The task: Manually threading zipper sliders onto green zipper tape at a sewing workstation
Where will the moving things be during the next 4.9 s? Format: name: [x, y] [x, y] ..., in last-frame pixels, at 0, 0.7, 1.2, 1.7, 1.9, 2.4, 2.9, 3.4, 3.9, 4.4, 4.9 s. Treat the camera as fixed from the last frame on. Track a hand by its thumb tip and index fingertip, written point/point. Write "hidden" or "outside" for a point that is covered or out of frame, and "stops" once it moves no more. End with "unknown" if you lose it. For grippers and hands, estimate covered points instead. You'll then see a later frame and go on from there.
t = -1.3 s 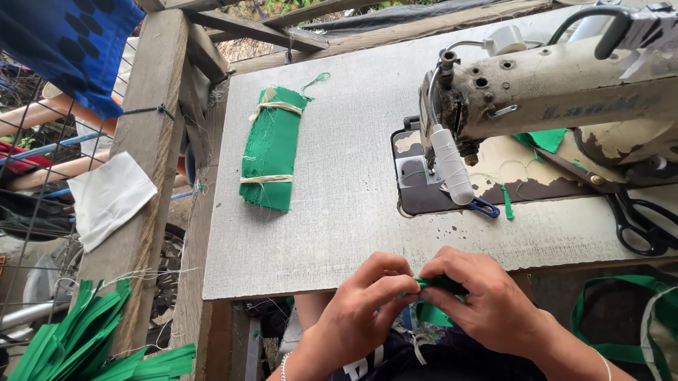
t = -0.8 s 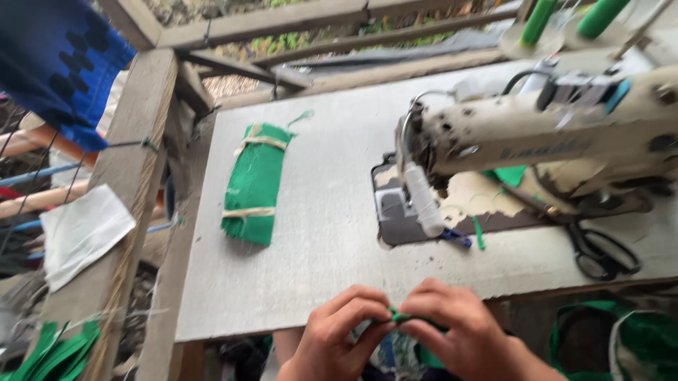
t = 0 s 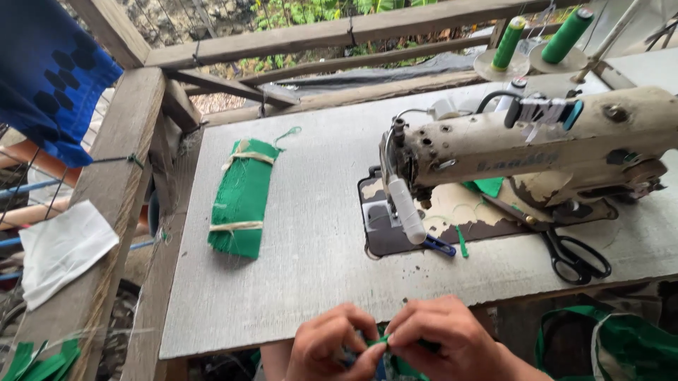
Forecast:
green zipper tape: [386, 342] [384, 308] [356, 298] [367, 307] [356, 303] [357, 299] [361, 302] [368, 319] [363, 322] [363, 303] [368, 290]
large black-handled scissors: [542, 229] [542, 229] [542, 229] [542, 229] [542, 229] [556, 229] [559, 301] [442, 339] [442, 342] [549, 239] [522, 214]
left hand: [386, 342]/[355, 354] [370, 297]/[366, 274] [367, 301]/[368, 302] [374, 314]/[373, 316] [363, 307]/[363, 312] [362, 296]/[344, 291] [367, 305]/[345, 299] [368, 325]/[342, 316] [369, 324]/[338, 321] [369, 308]/[344, 306] [369, 300]/[369, 293]
right hand: [394, 344]/[399, 345] [394, 304]/[397, 301] [384, 311]/[382, 301] [376, 300]/[378, 308] [433, 265]/[433, 243] [583, 269]/[583, 238] [579, 376]/[587, 321] outside/[474, 360] outside/[497, 380] [549, 282]/[582, 276] [476, 284]/[470, 276]

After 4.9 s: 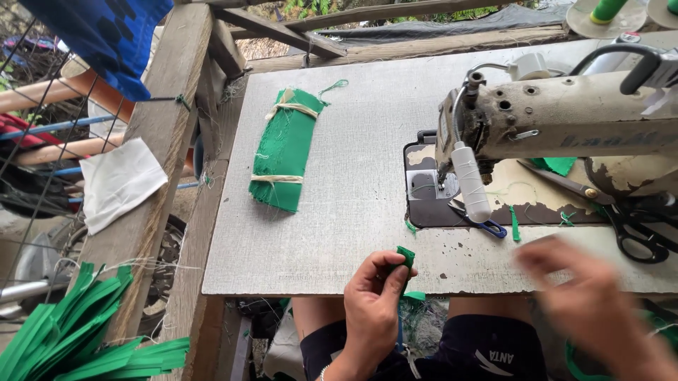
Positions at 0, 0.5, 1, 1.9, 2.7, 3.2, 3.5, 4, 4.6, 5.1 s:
green zipper tape: [405, 260] [398, 279] [405, 294] [402, 301] [394, 308] [397, 303] [396, 304] [387, 303] [390, 303] [400, 304]
left hand: [405, 270]/[406, 263] [404, 286]/[387, 285] [409, 296]/[399, 286] [394, 296]/[396, 304] [389, 307]/[392, 313] [389, 312]/[396, 322] [387, 311]/[397, 322] [378, 306]/[379, 310] [387, 303]/[380, 293] [390, 309]/[385, 303]
right hand: [521, 269]/[515, 260] [414, 282]/[415, 287] [419, 298]/[425, 299] [408, 290]/[403, 289] [410, 304]/[399, 302] [405, 304]/[400, 306] [411, 303]/[405, 309] [394, 301]/[391, 295] [395, 308]/[391, 300] [401, 314]/[396, 296]

